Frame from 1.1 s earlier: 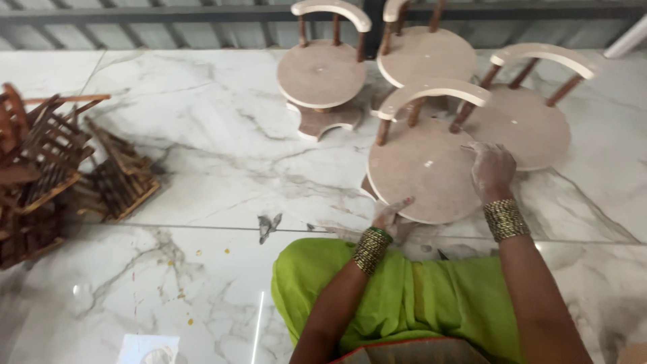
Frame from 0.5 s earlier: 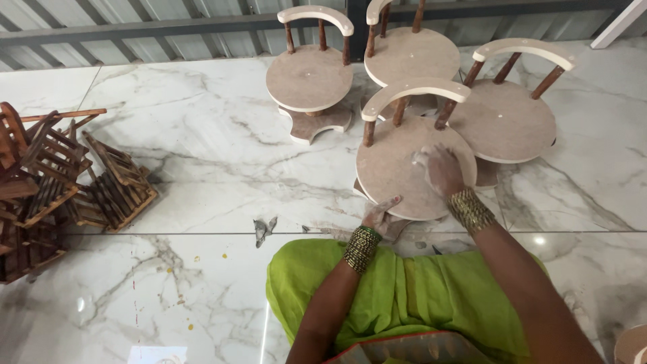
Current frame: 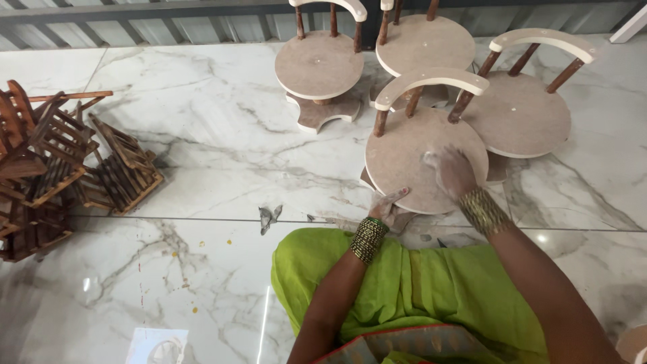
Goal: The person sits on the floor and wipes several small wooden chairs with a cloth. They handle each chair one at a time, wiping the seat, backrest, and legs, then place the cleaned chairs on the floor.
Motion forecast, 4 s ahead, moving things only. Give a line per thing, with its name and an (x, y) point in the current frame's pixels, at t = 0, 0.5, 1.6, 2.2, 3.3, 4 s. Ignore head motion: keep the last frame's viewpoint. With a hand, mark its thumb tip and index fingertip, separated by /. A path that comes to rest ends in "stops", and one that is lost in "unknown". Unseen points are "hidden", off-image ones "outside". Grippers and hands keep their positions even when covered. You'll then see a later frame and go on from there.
small pale wiping cloth: (432, 159) (486, 147) (492, 150) (483, 128) (483, 142) (478, 201)
left hand: (410, 185)/(415, 181) (408, 183)/(413, 179) (407, 190)/(403, 179) (408, 187)/(412, 179) (380, 163)/(379, 149) (410, 193)/(364, 174)
right hand: (426, 155)/(416, 150) (480, 137)/(475, 135) (480, 131)/(478, 125) (477, 124)/(467, 114) (470, 133)/(470, 117) (470, 187)/(497, 173)

